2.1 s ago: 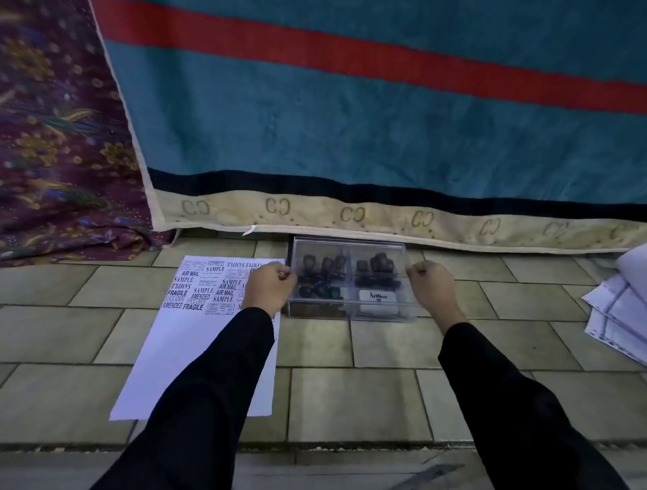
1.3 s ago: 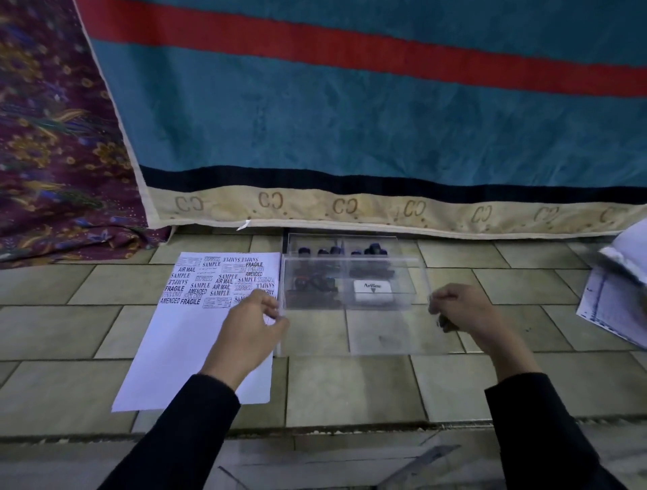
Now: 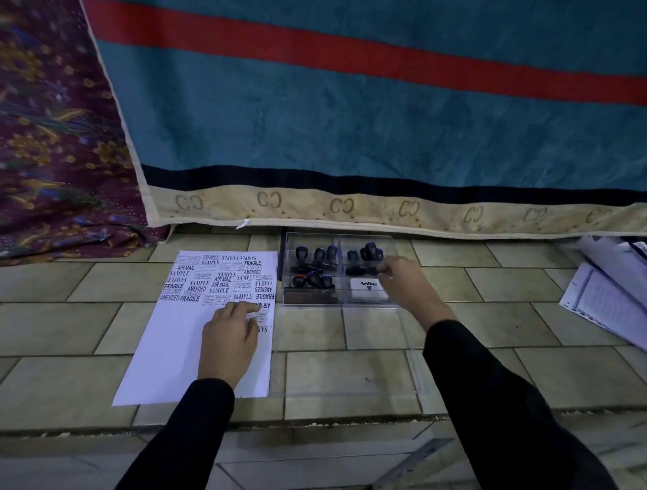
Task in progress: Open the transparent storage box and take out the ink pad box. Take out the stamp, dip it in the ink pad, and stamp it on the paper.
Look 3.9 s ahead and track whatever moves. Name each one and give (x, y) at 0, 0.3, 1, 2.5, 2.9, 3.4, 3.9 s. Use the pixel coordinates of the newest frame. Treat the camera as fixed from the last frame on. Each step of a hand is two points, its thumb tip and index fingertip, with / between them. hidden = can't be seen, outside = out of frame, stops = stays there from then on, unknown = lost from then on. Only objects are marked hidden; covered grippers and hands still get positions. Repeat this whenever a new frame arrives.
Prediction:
ink pad case with white lid: (367, 289) (362, 288) (325, 290) (296, 324) (288, 325) stops
purple-topped stamp: (313, 280) (313, 280) (313, 280) (313, 280) (313, 280) (313, 276) (316, 263)
left hand: (250, 323)/(257, 312) (249, 330)/(259, 320) (245, 299)/(246, 287) (302, 361)/(276, 299) (301, 361)/(279, 301) (301, 362)/(284, 307) (300, 360)/(284, 307)
right hand: (384, 274)/(380, 275) (369, 279)/(369, 281) (330, 289)/(329, 282) (325, 310)/(319, 306) (331, 281)/(326, 280) (315, 266)/(316, 261) (317, 263)/(314, 255)

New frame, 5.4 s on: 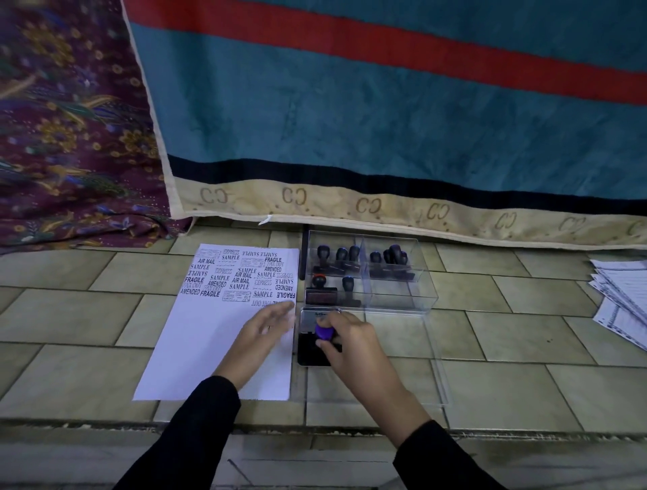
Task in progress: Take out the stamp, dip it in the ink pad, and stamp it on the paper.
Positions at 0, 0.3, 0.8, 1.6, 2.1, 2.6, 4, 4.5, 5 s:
purple-topped stamp: (325, 334) (316, 325) (279, 322) (276, 328) (371, 239) (379, 279) hidden (376, 287) (376, 287)
blue-topped stamp: (348, 287) (348, 287) (348, 287) (348, 287) (348, 287) (348, 287) (351, 265) (326, 329) (323, 337)
left hand: (297, 314)/(299, 302) (235, 307)/(243, 294) (231, 322)/(235, 304) (234, 324)/(235, 308) (233, 325)/(234, 309) (233, 325)/(234, 309) (227, 305)/(226, 288) (320, 367)/(300, 307) (319, 366)/(304, 311)
right hand: (319, 339)/(318, 324) (309, 327)/(309, 311) (278, 322)/(275, 305) (275, 327)/(274, 317) (374, 238)/(377, 222) (377, 275)/(379, 272) (349, 267)/(348, 251) (322, 331)/(319, 316) (320, 338)/(319, 327)

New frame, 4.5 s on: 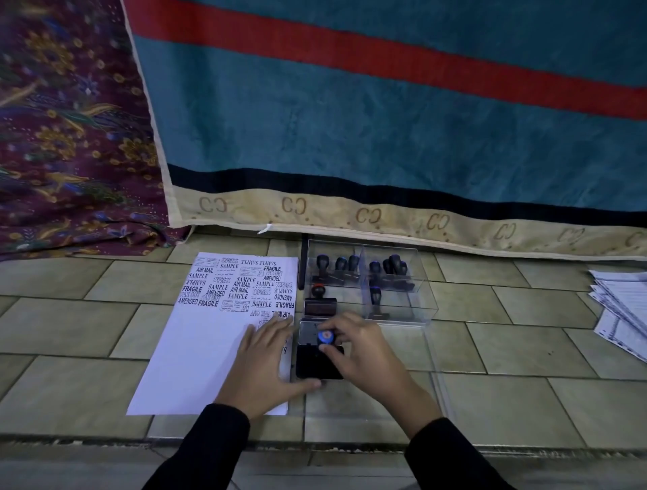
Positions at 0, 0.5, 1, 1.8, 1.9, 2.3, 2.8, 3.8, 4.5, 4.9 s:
blue-topped stamp: (326, 341) (322, 350) (323, 354) (273, 348) (274, 349) (271, 355) (291, 323) (398, 296) stops
red-topped wide stamp: (318, 297) (318, 297) (318, 297) (318, 297) (318, 297) (318, 297) (318, 297) (318, 297) (320, 296) (333, 281)
left hand: (319, 381)/(299, 318) (318, 380)/(302, 322) (269, 331)/(269, 312) (236, 333)/(237, 315) (236, 332)/(237, 315) (236, 331)/(236, 313) (236, 333)/(238, 314) (236, 332)/(238, 314) (235, 332)/(239, 316) (227, 320)/(232, 304)
right hand: (321, 343)/(319, 328) (319, 351)/(318, 340) (321, 350)/(317, 340) (270, 345)/(269, 330) (270, 345)/(268, 330) (274, 350)/(272, 345) (297, 323)/(295, 308) (401, 294)/(398, 290) (317, 283)/(321, 284) (333, 279)/(329, 265)

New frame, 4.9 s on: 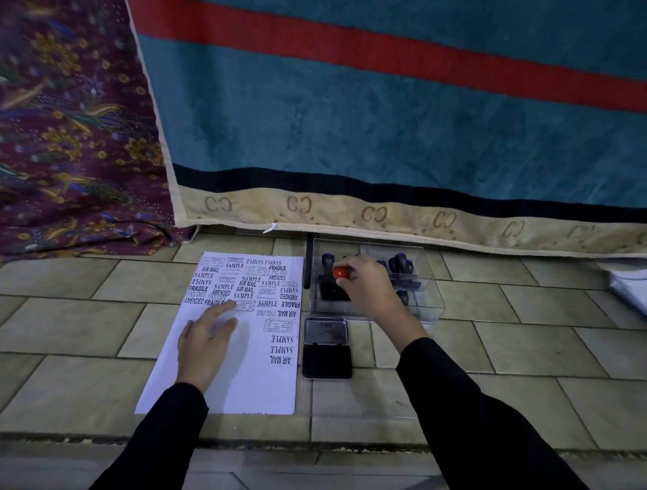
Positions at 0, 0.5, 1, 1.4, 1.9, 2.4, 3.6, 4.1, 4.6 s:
red-topped wide stamp: (339, 280) (333, 343) (327, 350) (329, 347) (330, 353) (323, 353) (272, 371) (275, 372) (396, 263)
left hand: (233, 319)/(238, 303) (297, 342)/(290, 309) (325, 381)/(313, 331) (325, 379)/(312, 323) (327, 382)/(314, 323) (240, 326)/(238, 307) (237, 329)/(234, 309) stops
right hand: (339, 279)/(334, 264) (330, 339)/(326, 322) (323, 345)/(319, 328) (325, 345)/(319, 327) (325, 354)/(320, 333) (316, 348)/(316, 324) (270, 368)/(273, 351) (271, 373)/(273, 355) (401, 257)/(406, 245)

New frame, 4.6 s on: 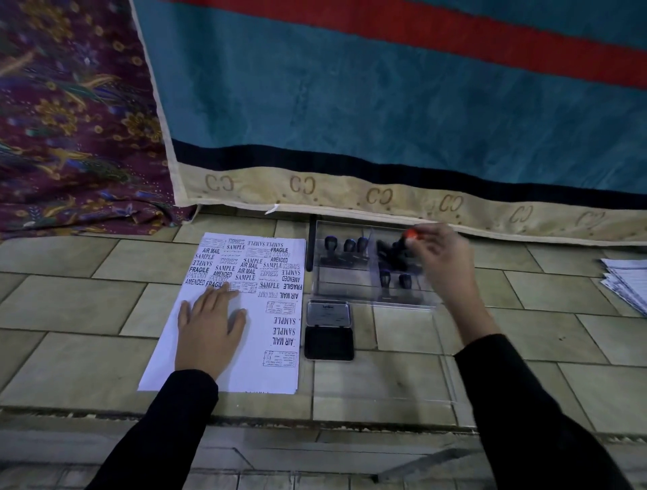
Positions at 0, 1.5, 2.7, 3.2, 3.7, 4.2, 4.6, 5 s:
red-topped wide stamp: (403, 245) (421, 281) stops
purple-topped stamp: (331, 247) (331, 245) (340, 318) (336, 329) (337, 332) (318, 338) (283, 359) (276, 369)
left hand: (238, 310)/(236, 292) (239, 310)/(237, 293) (291, 321)/(286, 298) (327, 360)/(313, 312) (327, 360)/(313, 311) (249, 310)/(247, 294) stops
right hand: (406, 240)/(412, 228) (332, 237)/(335, 236) (334, 323)/(331, 304) (330, 332)/(327, 313) (331, 335)/(328, 317) (311, 340)/(310, 319) (276, 362)/(275, 340) (273, 367)/(269, 348)

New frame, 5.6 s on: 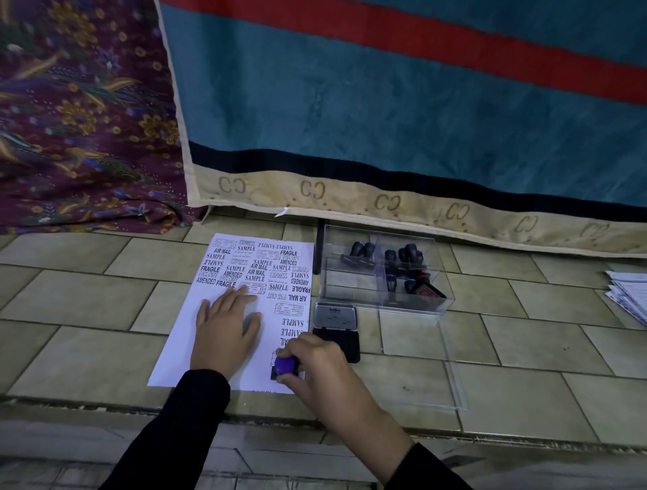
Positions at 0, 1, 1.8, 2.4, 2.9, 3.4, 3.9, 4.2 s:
purple-topped stamp: (285, 368) (339, 279) stops
blue-topped stamp: (356, 252) (356, 252) (351, 245) (364, 242) (346, 323) (341, 326) (338, 333) (337, 333)
left hand: (256, 314)/(254, 299) (256, 312)/(255, 301) (256, 311)/(256, 299) (251, 311)/(254, 302) (249, 314)/(253, 302) (250, 315)/(253, 302) (248, 313)/(255, 298) (239, 302)/(248, 284)
right hand: (280, 370)/(278, 348) (352, 265)/(342, 265) (347, 247)/(350, 245) (364, 244)/(364, 230) (344, 328)/(339, 310) (335, 328)/(334, 311) (333, 336)/(331, 319) (333, 334)/(331, 321)

